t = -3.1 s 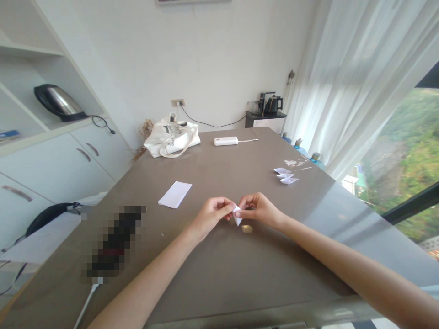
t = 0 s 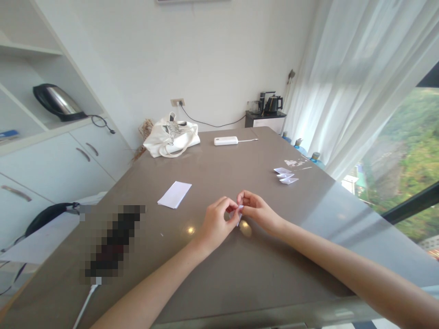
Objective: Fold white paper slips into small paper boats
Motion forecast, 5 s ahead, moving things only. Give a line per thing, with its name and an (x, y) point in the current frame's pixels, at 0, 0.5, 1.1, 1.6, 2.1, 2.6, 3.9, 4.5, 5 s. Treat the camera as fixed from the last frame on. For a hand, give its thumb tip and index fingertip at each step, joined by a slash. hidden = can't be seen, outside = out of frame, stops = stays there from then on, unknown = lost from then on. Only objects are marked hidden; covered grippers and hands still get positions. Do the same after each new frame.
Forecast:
folded white paper boat: (239, 215) (241, 213) (242, 215) (237, 208) (237, 214) (233, 207) (234, 206) stops
left hand: (239, 210)/(240, 214) (238, 211)/(240, 214) (239, 213)/(241, 216) (236, 207)/(236, 209) (237, 206)/(237, 207) (232, 199)/(230, 204) (234, 202)/(234, 204) (232, 200)/(231, 202) (230, 200)/(230, 202)
right hand: (237, 211)/(241, 204) (240, 209)/(241, 204) (241, 209)/(238, 202) (238, 205)/(242, 199) (239, 206)/(244, 194) (236, 200)/(238, 212) (237, 207)/(236, 207) (238, 203)/(238, 207) (240, 201)/(238, 206)

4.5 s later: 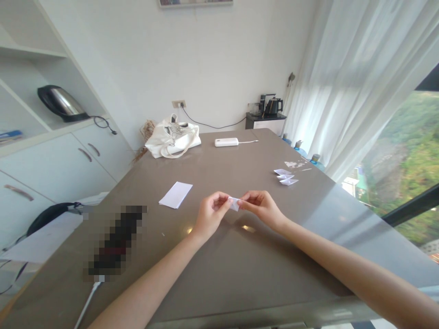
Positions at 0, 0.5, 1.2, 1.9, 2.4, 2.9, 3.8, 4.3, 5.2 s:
right hand: (239, 203)/(239, 207) (241, 201)/(239, 206) (238, 211)/(236, 213) (238, 209)/(237, 213) (233, 211)/(236, 220) (232, 213)/(235, 222) (235, 207)/(236, 223) (239, 198)/(237, 205) (240, 209)/(239, 207)

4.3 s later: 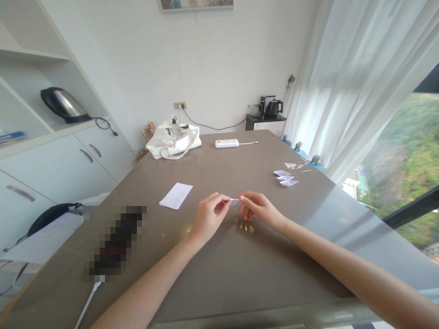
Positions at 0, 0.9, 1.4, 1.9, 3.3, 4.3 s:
folded white paper boat: (234, 201) (237, 206) (237, 207) (238, 210) (237, 211) (235, 209)
right hand: (239, 199)/(237, 206) (240, 210)/(239, 208) (241, 205)/(243, 209) (241, 206)/(242, 210) (239, 204)/(236, 203) (236, 207)/(240, 215)

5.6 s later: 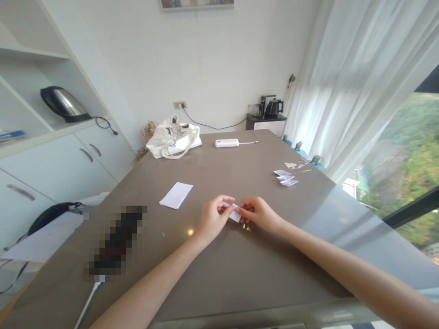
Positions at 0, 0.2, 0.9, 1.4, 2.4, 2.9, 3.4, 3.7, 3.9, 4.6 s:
folded white paper boat: (235, 213) (236, 212) (235, 203) (235, 202) (236, 206) (235, 206) (236, 205) (235, 206) (236, 208) (237, 209)
left hand: (236, 206)/(235, 202) (236, 206)/(234, 205) (238, 207)/(235, 202) (235, 205)/(237, 200) (238, 205)/(239, 206) (237, 205)/(238, 207) (238, 205)/(238, 206) (238, 204)/(238, 206) (239, 206)/(240, 208) (241, 207)/(239, 213)
right hand: (235, 209)/(237, 217) (235, 209)/(239, 217) (238, 207)/(235, 201) (239, 203)/(237, 201) (238, 204)/(235, 203) (240, 203)/(235, 203) (239, 203)/(236, 204) (240, 200)/(237, 207) (239, 202)/(237, 209) (237, 205)/(238, 212)

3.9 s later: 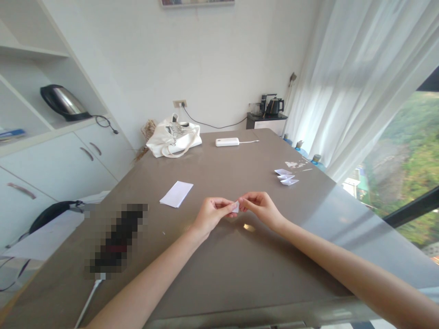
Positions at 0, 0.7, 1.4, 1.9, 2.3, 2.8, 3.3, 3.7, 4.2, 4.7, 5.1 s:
left hand: (238, 205)/(239, 207) (240, 206)/(239, 212) (238, 204)/(239, 210) (241, 209)/(235, 209) (242, 211)/(235, 209) (241, 210)/(236, 205) (242, 205)/(235, 205) (239, 207)/(230, 201) (238, 204)/(233, 205) (235, 200)/(234, 202) (238, 203)/(236, 205)
right hand: (239, 201)/(237, 207) (236, 204)/(237, 211) (238, 205)/(241, 211) (237, 206)/(236, 206) (238, 208)/(238, 208) (241, 206)/(236, 203) (243, 208)/(242, 212) (239, 206)/(237, 204) (236, 210)/(235, 213) (238, 204)/(242, 210) (237, 206)/(244, 214)

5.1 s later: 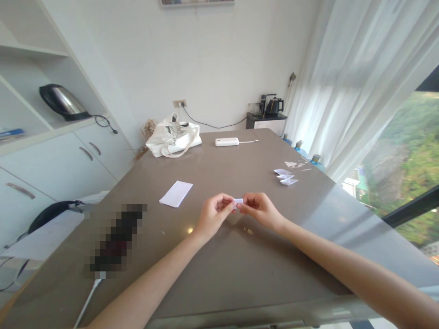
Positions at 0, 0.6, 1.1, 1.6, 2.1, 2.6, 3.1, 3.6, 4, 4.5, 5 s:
left hand: (237, 203)/(236, 204) (239, 208)/(240, 213) (232, 197)/(231, 198) (231, 195)/(229, 197) (238, 202)/(235, 198) (238, 200)/(237, 200) (236, 202)/(234, 204) (237, 204)/(236, 203) (238, 203)/(234, 201) (237, 204)/(235, 200) (235, 203)/(232, 200)
right hand: (236, 206)/(243, 213) (239, 206)/(239, 208) (248, 191)/(248, 195) (242, 199)/(241, 194) (240, 200)/(242, 198) (240, 200)/(245, 193) (241, 200)/(243, 194) (241, 201)/(242, 195) (241, 202)/(241, 195) (240, 203)/(239, 196) (239, 204)/(236, 203)

